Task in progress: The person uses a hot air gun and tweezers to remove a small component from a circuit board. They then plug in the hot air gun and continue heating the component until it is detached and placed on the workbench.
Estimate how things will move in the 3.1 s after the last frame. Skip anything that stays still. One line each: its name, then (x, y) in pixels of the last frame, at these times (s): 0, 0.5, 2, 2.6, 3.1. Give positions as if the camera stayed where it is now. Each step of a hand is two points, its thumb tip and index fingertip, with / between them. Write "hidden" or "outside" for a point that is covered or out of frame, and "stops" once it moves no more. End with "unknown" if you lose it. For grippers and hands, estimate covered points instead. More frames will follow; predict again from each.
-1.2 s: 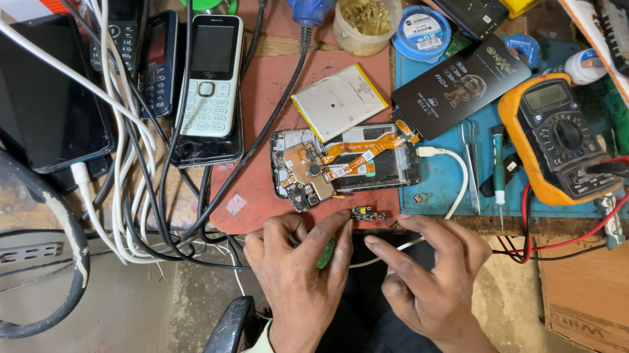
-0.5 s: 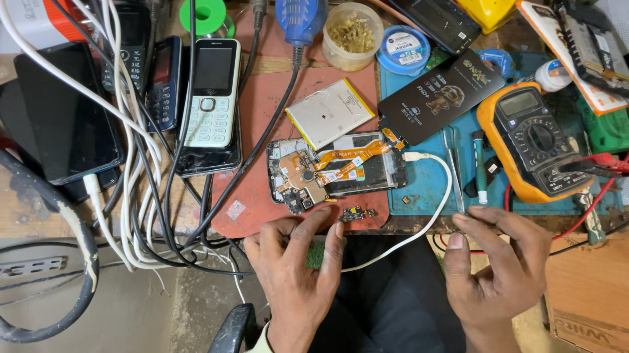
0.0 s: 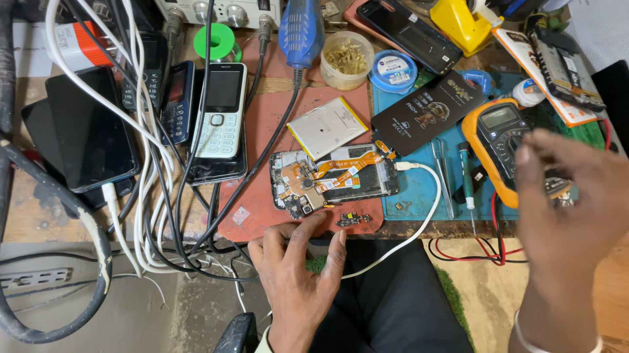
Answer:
blue desoldering wick spool: (478, 81) (479, 85) (317, 320) (261, 350) outside
left hand: (342, 237)/(321, 213) (338, 270)/(315, 245) outside outside outside
right hand: (521, 158)/(530, 146) (496, 93)/(489, 70) outside/(316, 328) outside unknown

